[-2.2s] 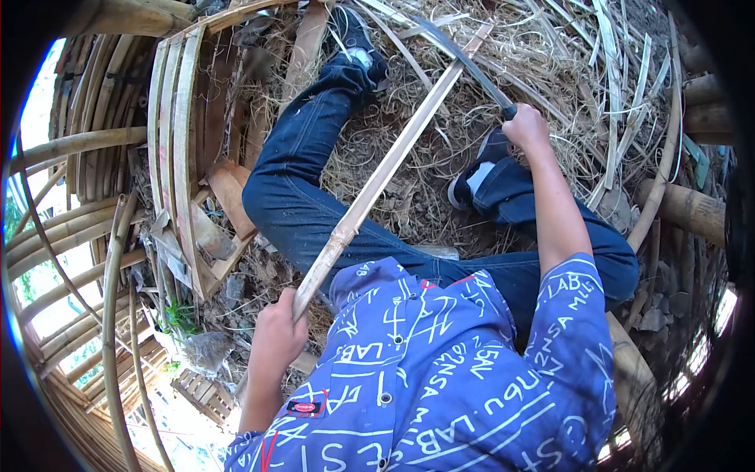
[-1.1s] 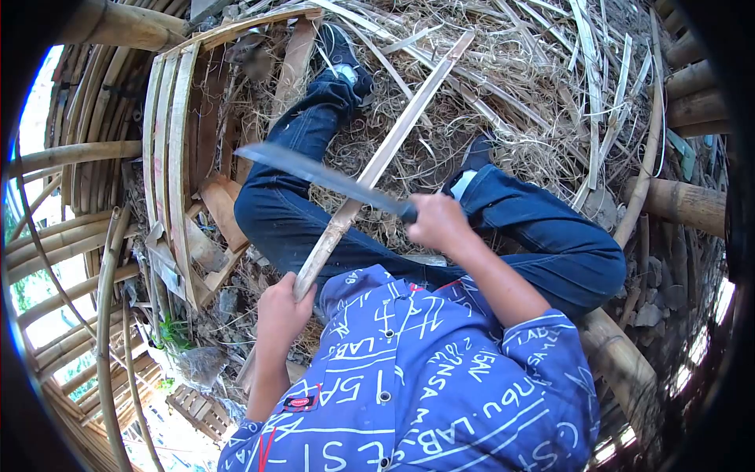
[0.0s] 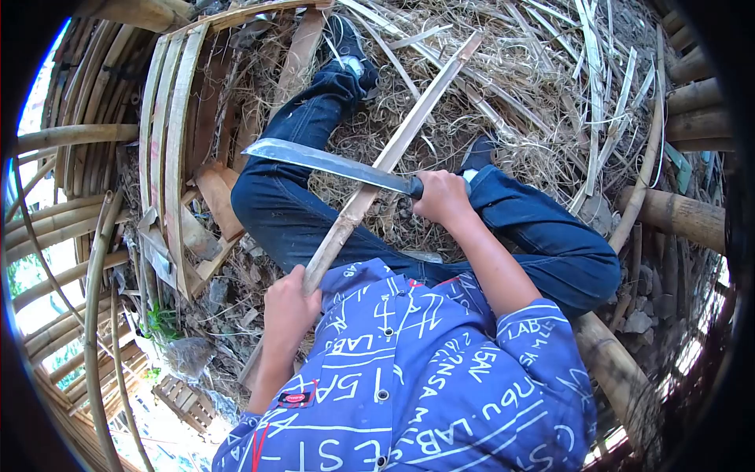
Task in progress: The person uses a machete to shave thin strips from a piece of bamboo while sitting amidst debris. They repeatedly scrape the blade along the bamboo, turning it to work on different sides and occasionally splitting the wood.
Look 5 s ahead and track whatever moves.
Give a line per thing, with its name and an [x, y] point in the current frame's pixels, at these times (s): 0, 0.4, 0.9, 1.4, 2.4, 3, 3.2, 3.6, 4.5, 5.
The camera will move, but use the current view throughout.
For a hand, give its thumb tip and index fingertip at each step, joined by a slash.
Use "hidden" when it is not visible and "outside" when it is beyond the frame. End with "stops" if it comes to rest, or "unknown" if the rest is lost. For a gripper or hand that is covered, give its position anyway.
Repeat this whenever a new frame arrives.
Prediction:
flat bamboo strip: [356, 208] [355, 211] [341, 240] [272, 219] [352, 170] [344, 197] [370, 172] [377, 173] [361, 178] [361, 178]
machete with dark handle: [349, 169] [376, 132] [442, 91] [551, 96] [498, 152] [513, 162] [501, 156] [484, 153] [474, 160] [471, 161]
left hand: [319, 287]/[304, 282] [314, 294]/[299, 288] [288, 331]/[277, 322] [228, 304]/[220, 298] [324, 227]/[307, 237] [317, 273]/[297, 271] [326, 263]/[307, 255] [337, 246]/[312, 234] [552, 398]/[590, 355] [551, 387]/[591, 348]
right hand: [421, 198]/[424, 185] [446, 165]/[450, 156] [492, 133]/[499, 124] [570, 149]/[572, 151] [476, 222]/[479, 224] [481, 248]/[485, 246] [472, 251]/[478, 247] [466, 215]/[467, 216] [464, 198]/[466, 202] [458, 202]/[463, 206]

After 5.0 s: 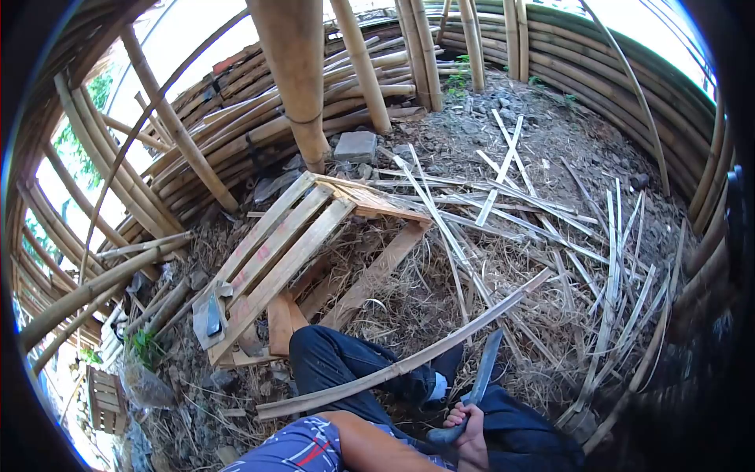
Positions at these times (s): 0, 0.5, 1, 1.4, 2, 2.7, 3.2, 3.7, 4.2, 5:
flat bamboo strip: [403, 367] [403, 367] [403, 367] [403, 367] [403, 367] [403, 367] [403, 367] [409, 379] [411, 371] [420, 382]
machete with dark handle: [483, 378] [484, 374] [483, 374] [484, 373] [487, 366] [480, 366] [476, 363] [439, 349] [429, 345] [447, 344]
left hand: outside/[522, 471] outside outside outside outside [497, 444]/[520, 429] [388, 380]/[375, 375] [390, 392]/[381, 389] [387, 385]/[376, 384] [398, 402]/[383, 397]
right hand: [463, 403]/[466, 407] [462, 404]/[463, 406] [461, 403]/[462, 407] [462, 405]/[463, 406] [460, 405]/[462, 406] [452, 406]/[453, 411] [453, 405]/[454, 405] [445, 402]/[449, 401] [463, 390]/[471, 384] [473, 391]/[476, 385]

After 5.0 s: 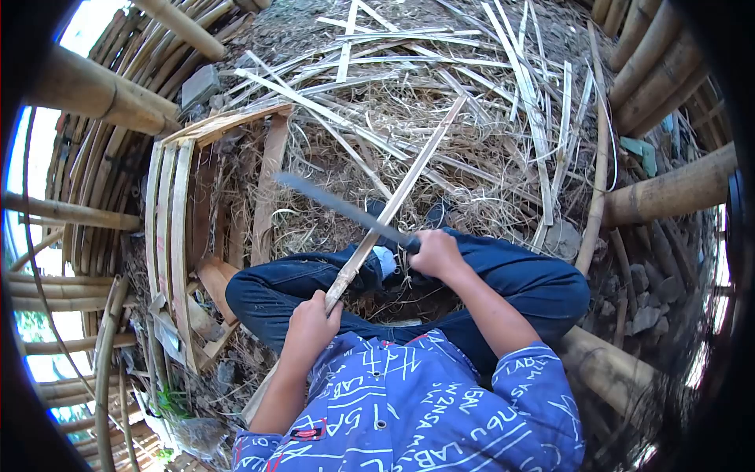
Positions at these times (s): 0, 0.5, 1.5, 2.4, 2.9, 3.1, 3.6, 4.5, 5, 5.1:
flat bamboo strip: [350, 270] [327, 308] [297, 358] [314, 300] [327, 300] [322, 319] [322, 318] [289, 335] [297, 348] [293, 351]
machete with dark handle: [357, 215] [417, 170] [485, 148] [369, 177] [383, 181] [456, 103] [430, 134] [515, 109] [528, 134] [524, 132]
left hand: [340, 304]/[323, 306] [316, 333]/[306, 336] [275, 391]/[264, 384] [316, 349]/[303, 344] [308, 344]/[306, 332] [294, 356]/[289, 351] [292, 356]/[288, 350] [250, 372]/[255, 353] [254, 376]/[260, 376] [253, 381]/[255, 379]
right hand: [415, 251]/[416, 242] [455, 203]/[461, 199] [503, 185]/[509, 184] [451, 212]/[454, 194] [478, 212]/[480, 197] [527, 154]/[527, 154] [510, 178]/[512, 176] [557, 170]/[560, 167] [568, 188]/[572, 186] [562, 188]/[566, 185]

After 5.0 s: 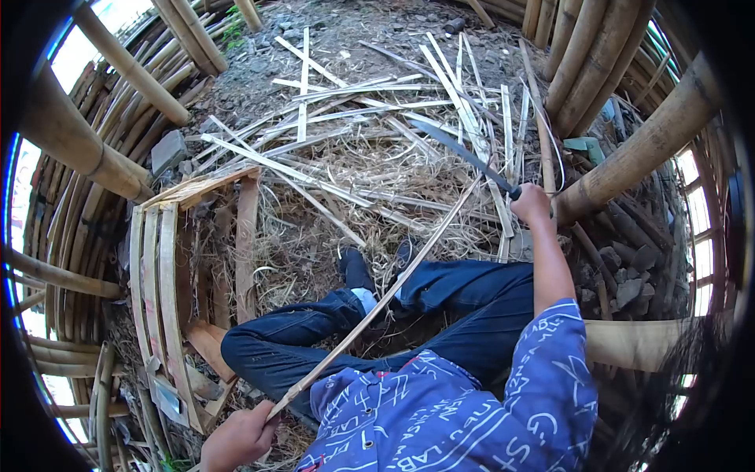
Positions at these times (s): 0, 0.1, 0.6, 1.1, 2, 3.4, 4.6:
flat bamboo strip: [303, 383] [300, 386] [287, 388] [223, 300] [382, 275] [379, 306] [365, 280]
machete with dark handle: [473, 160] [470, 160] [456, 189] [475, 176] [349, 260] [399, 214] [333, 292]
left hand: [267, 416]/[272, 416] [267, 420]/[269, 418] [261, 432]/[256, 419] [210, 380]/[209, 379] [371, 315]/[374, 330] [366, 347]/[362, 354] [346, 324]/[339, 333]
right hand: [518, 198]/[521, 195] [513, 199]/[516, 197] [501, 222]/[501, 216] [494, 214]/[499, 213] [395, 307]/[399, 303] [445, 237]/[451, 230] [398, 306]/[398, 293]

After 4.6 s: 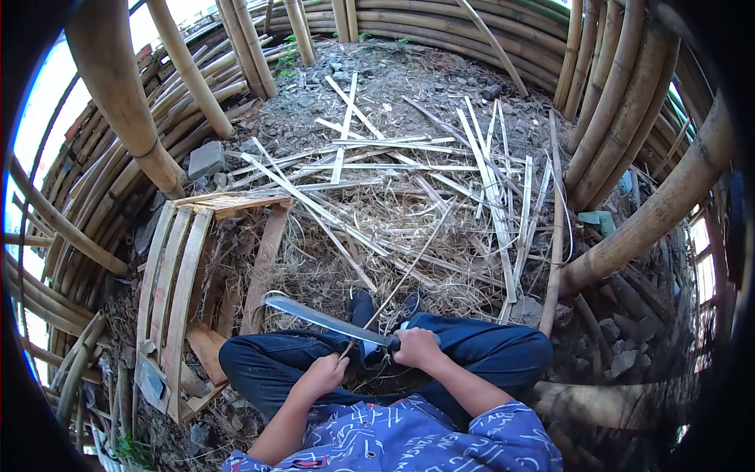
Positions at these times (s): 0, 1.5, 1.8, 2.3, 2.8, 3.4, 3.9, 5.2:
flat bamboo strip: [372, 320] [339, 353] [340, 353] [339, 362] [336, 361] [338, 356] [333, 367] [319, 368]
machete with dark handle: [340, 326] [386, 273] [320, 330] [362, 303] [412, 266] [329, 335] [387, 274] [331, 317]
left hand: [346, 356]/[338, 363] [327, 373]/[314, 381] [327, 373]/[312, 381] [330, 383]/[317, 387] [330, 380]/[314, 386] [327, 380]/[312, 381] [323, 388]/[308, 389] [316, 400]/[298, 401]
right hand: [398, 349]/[399, 337] [426, 311]/[426, 306] [375, 364]/[375, 354] [411, 333]/[414, 328] [438, 303]/[443, 301] [383, 359]/[385, 353] [428, 300]/[434, 295] [384, 334]/[386, 327]

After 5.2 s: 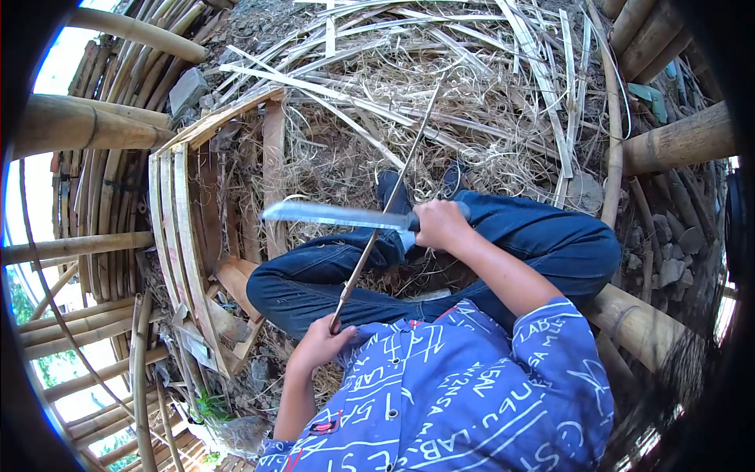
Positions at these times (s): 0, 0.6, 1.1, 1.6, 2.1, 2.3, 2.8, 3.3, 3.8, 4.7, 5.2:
flat bamboo strip: [350, 286] [347, 294] [340, 293] [331, 301] [325, 319] [326, 315] [306, 343] [314, 329] [305, 327] [307, 311] [241, 284]
machete with dark handle: [354, 217] [425, 130] [399, 164] [415, 141] [432, 131] [410, 162] [449, 124] [435, 148] [420, 144] [412, 164] [501, 108]
left hand: [354, 326]/[333, 330] [347, 340]/[332, 340] [338, 342]/[322, 341] [327, 351]/[312, 346] [316, 367]/[306, 362] [316, 362]/[305, 357] [292, 386]/[279, 382] [298, 369]/[293, 366] [288, 360]/[287, 358] [283, 351]/[284, 347] [237, 376]/[239, 375]
right hand: [423, 228]/[423, 218] [476, 159]/[479, 153] [463, 183]/[463, 174] [464, 173]/[466, 165] [482, 160]/[484, 152] [471, 182]/[470, 172] [497, 163]/[500, 155] [503, 175]/[502, 165] [481, 175]/[481, 165] [478, 190]/[479, 180] [541, 145]/[545, 142]

